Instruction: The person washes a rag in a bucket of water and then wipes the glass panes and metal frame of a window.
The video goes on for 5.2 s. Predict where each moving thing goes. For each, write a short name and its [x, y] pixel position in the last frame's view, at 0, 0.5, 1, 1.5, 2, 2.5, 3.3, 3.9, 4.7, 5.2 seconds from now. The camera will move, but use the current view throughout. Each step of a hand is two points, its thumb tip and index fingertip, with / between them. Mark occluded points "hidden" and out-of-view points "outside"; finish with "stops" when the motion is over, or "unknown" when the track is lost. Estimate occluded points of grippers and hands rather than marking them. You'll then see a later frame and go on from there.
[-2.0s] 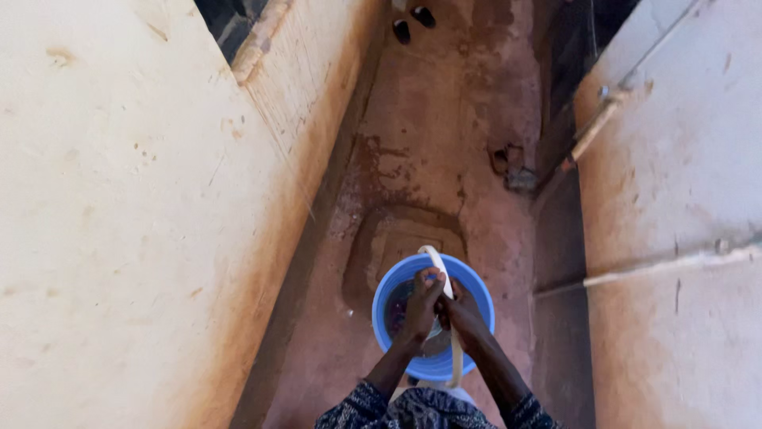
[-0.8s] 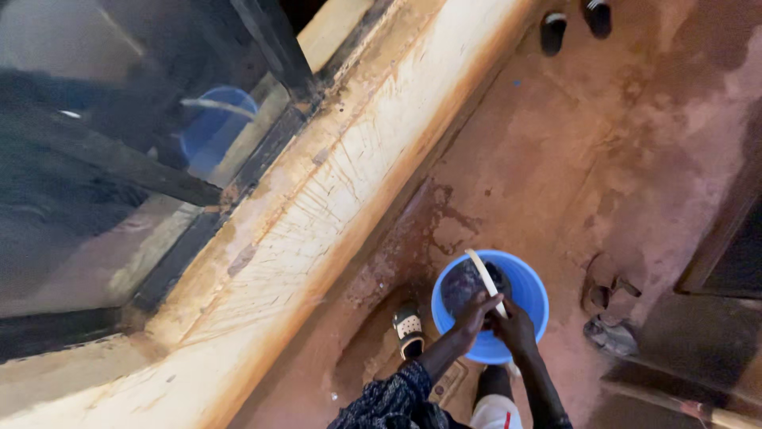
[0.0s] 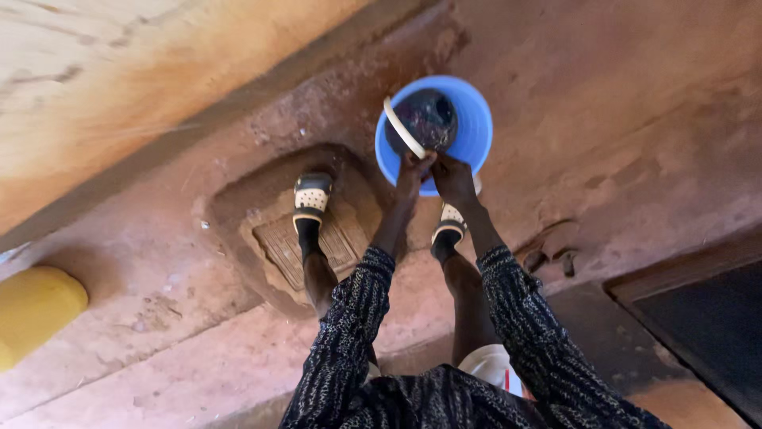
blue plastic bucket with white handle: [433, 133] [438, 91] [459, 92] stops
pink and green checked rag: [417, 123] [417, 123] [424, 82] [426, 85] [428, 78] [424, 84] [442, 71] [505, 82] [535, 75] [604, 94]
left hand: [432, 155]/[429, 155] [396, 163]/[370, 161] [437, 112]/[422, 110] [419, 87]/[416, 87] [421, 94]/[406, 102] [419, 100]/[436, 94] [422, 86]/[420, 80] [468, 104]/[434, 110] [486, 101]/[468, 100] [484, 114]/[478, 110]
right hand: [433, 157]/[428, 149] [420, 162]/[416, 151] [414, 117]/[409, 100] [412, 121]/[413, 119] [418, 113]/[422, 106] [421, 139]/[411, 131] [430, 130]/[429, 122] [491, 109]/[464, 106] [507, 99]/[496, 106] [492, 101]/[482, 107]

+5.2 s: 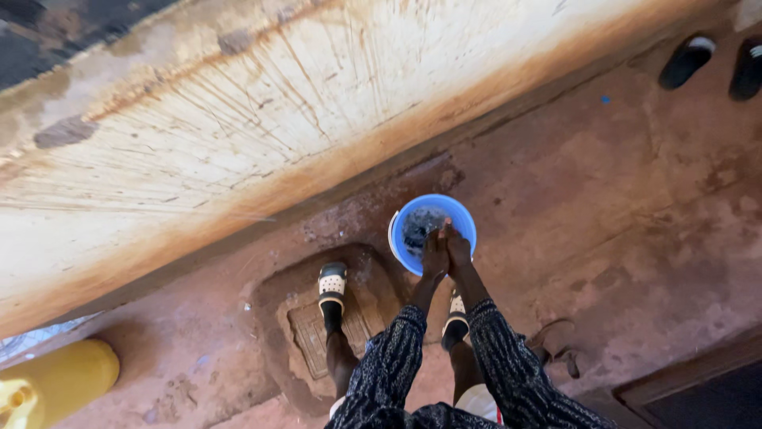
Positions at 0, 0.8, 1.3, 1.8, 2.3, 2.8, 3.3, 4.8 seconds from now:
pink and green checked rag: [467, 254] [499, 290] [515, 284] [513, 271] [515, 271] [517, 270] hidden [214, 265]
left hand: [443, 230]/[441, 224] [524, 247]/[520, 241] [549, 253]/[553, 245] [532, 233]/[530, 234] [531, 232]/[523, 228] [544, 232]/[542, 226] [537, 235]/[527, 234] [175, 301]/[196, 306]
right hand: [450, 220]/[443, 222] [494, 282]/[492, 270] [507, 282]/[506, 276] [493, 270]/[499, 268] [506, 260]/[504, 263] [495, 277]/[497, 277] [504, 280]/[508, 275] [241, 228]/[246, 224]

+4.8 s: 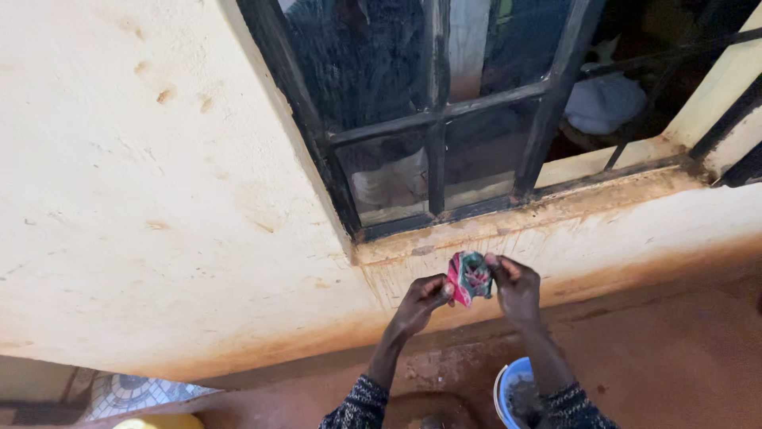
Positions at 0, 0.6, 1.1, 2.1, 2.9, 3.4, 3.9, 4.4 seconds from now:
pink and green checked rag: [470, 276] [486, 251] [488, 251] [481, 184] [498, 229] [505, 194] [502, 216] [520, 169]
left hand: [452, 287]/[453, 297] [482, 260]/[468, 250] [499, 218]/[486, 209] [443, 179]/[438, 181] [481, 202]/[469, 179] [467, 198]/[448, 186] [499, 174]/[495, 169] [502, 212]/[497, 199]
right hand: [491, 260]/[485, 262] [492, 236]/[483, 230] [496, 240]/[500, 221] [552, 151]/[554, 147] [505, 222]/[526, 215] [561, 158]/[560, 154] [497, 193]/[500, 162] [557, 116]/[553, 103]

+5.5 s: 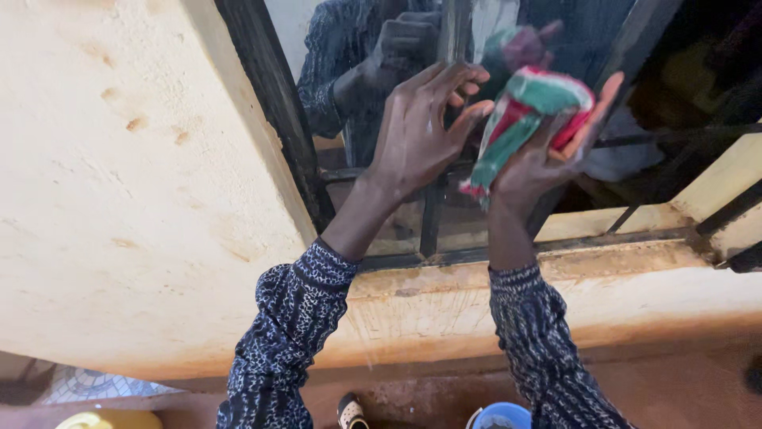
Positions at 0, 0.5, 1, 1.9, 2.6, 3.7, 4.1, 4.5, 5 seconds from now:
pink and green checked rag: [527, 117] [534, 1] [516, 47] [514, 111] [356, 129] [289, 15] [364, 97] [407, 76] [323, 59]
left hand: [496, 109]/[482, 82] [453, 71]/[455, 12] [458, 122]/[461, 78] [395, 173]/[395, 142] [325, 183]/[315, 171] [344, 199]/[326, 181] [348, 206]/[330, 186] [344, 221]/[327, 205] [341, 218]/[328, 200]
right hand: [558, 108]/[607, 89] [481, 33]/outside [476, 62]/[506, 9] [486, 124]/[529, 92] [349, 141]/[314, 110] [290, 41]/[237, 15] [356, 115]/[349, 71] [372, 73]/[382, 56] [308, 91]/[293, 60]

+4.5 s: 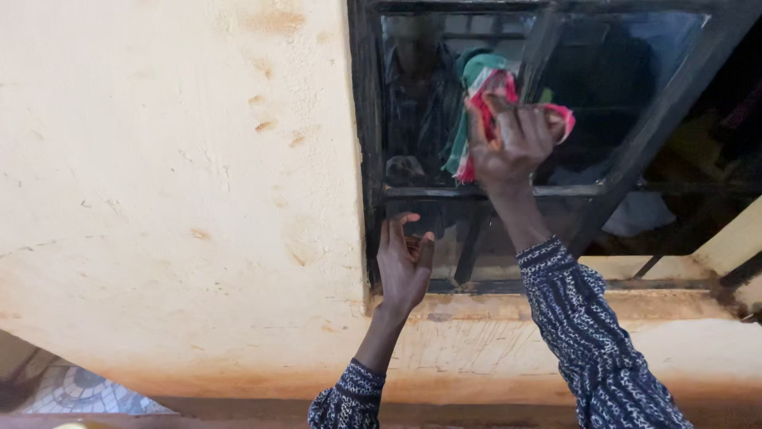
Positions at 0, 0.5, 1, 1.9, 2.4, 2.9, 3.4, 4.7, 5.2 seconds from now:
pink and green checked rag: [500, 113] [433, 96] [439, 173] [519, 63] [483, 75] [461, 59] [412, 181] [418, 67] [478, 93]
left hand: [431, 230]/[415, 216] [425, 229]/[412, 213] [414, 207]/[406, 191] [421, 200]/[416, 192] [417, 207]/[410, 194] [420, 217]/[413, 205] [396, 209]/[387, 207] [413, 230]/[403, 216] [419, 222]/[406, 206]
right hand: [468, 110]/[483, 96] [412, 120]/[409, 94] [435, 181]/[439, 165] [501, 64]/[516, 45] [463, 91]/[485, 65] [438, 82]/[445, 61] [399, 201]/[392, 178] [425, 80]/[403, 59] [473, 110]/[476, 87]

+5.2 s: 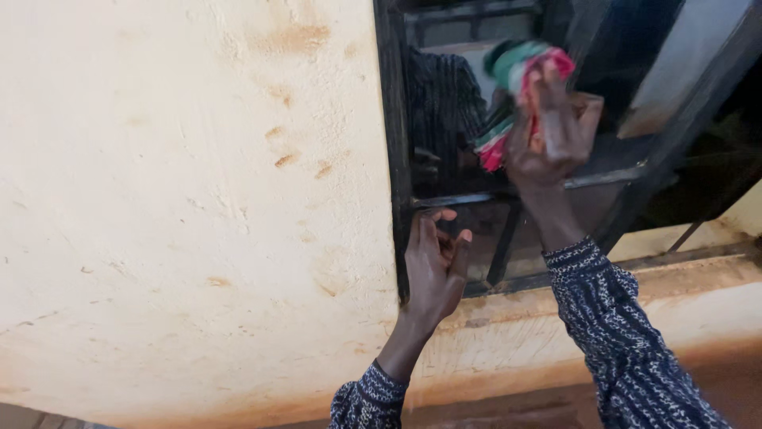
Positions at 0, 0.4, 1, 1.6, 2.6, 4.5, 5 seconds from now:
pink and green checked rag: [526, 86] [525, 28] [462, 51] [436, 30] [515, 155] outside outside
left hand: [470, 234]/[451, 217] [469, 229]/[454, 214] [466, 231]/[452, 216] [445, 228]/[441, 222] [462, 231]/[450, 228] [512, 1]/outside outside
right hand: [520, 105]/[526, 79] [519, 42]/[525, 14] [459, 71]/[455, 40] [447, 67]/[426, 29] [508, 153]/[525, 130] outside outside

